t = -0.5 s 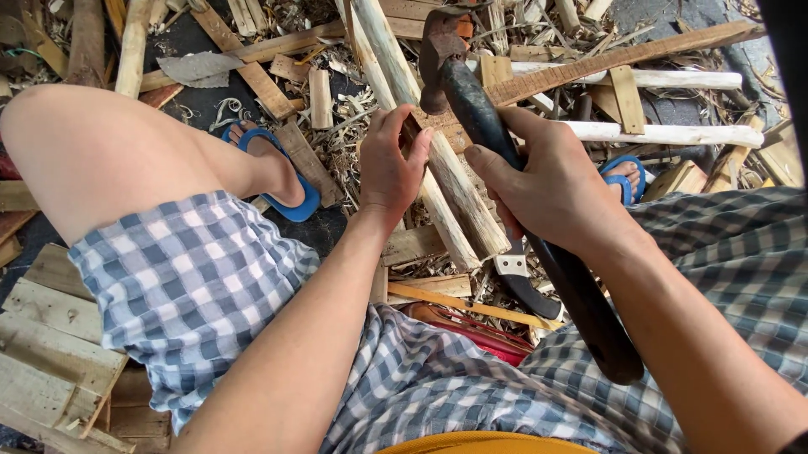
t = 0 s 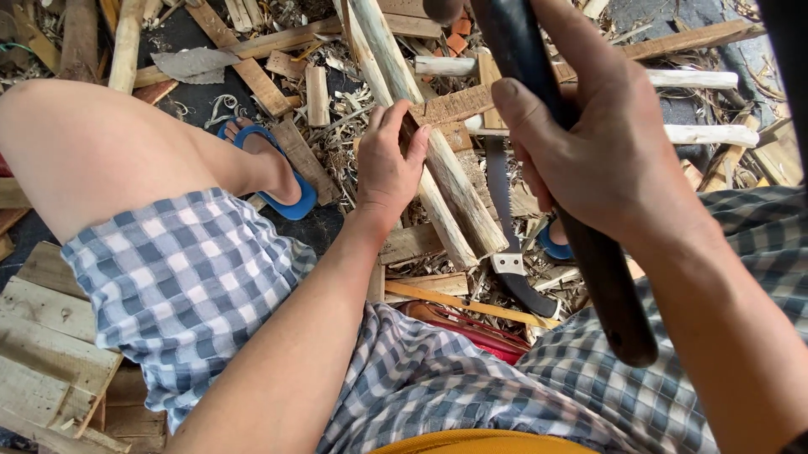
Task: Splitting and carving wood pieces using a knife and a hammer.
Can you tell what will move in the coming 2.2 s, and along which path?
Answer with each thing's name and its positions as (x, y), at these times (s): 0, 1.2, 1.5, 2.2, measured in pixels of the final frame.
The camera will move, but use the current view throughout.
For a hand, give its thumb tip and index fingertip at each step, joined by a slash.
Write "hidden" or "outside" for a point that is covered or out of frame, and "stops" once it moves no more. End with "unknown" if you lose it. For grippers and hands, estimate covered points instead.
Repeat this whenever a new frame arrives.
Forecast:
black-handled hammer: (562, 158) (519, 191) (555, 167) (532, 176)
right hand: (503, 94)/outside (483, 161)/(491, 81) (493, 105)/(497, 2) (486, 140)/(482, 57)

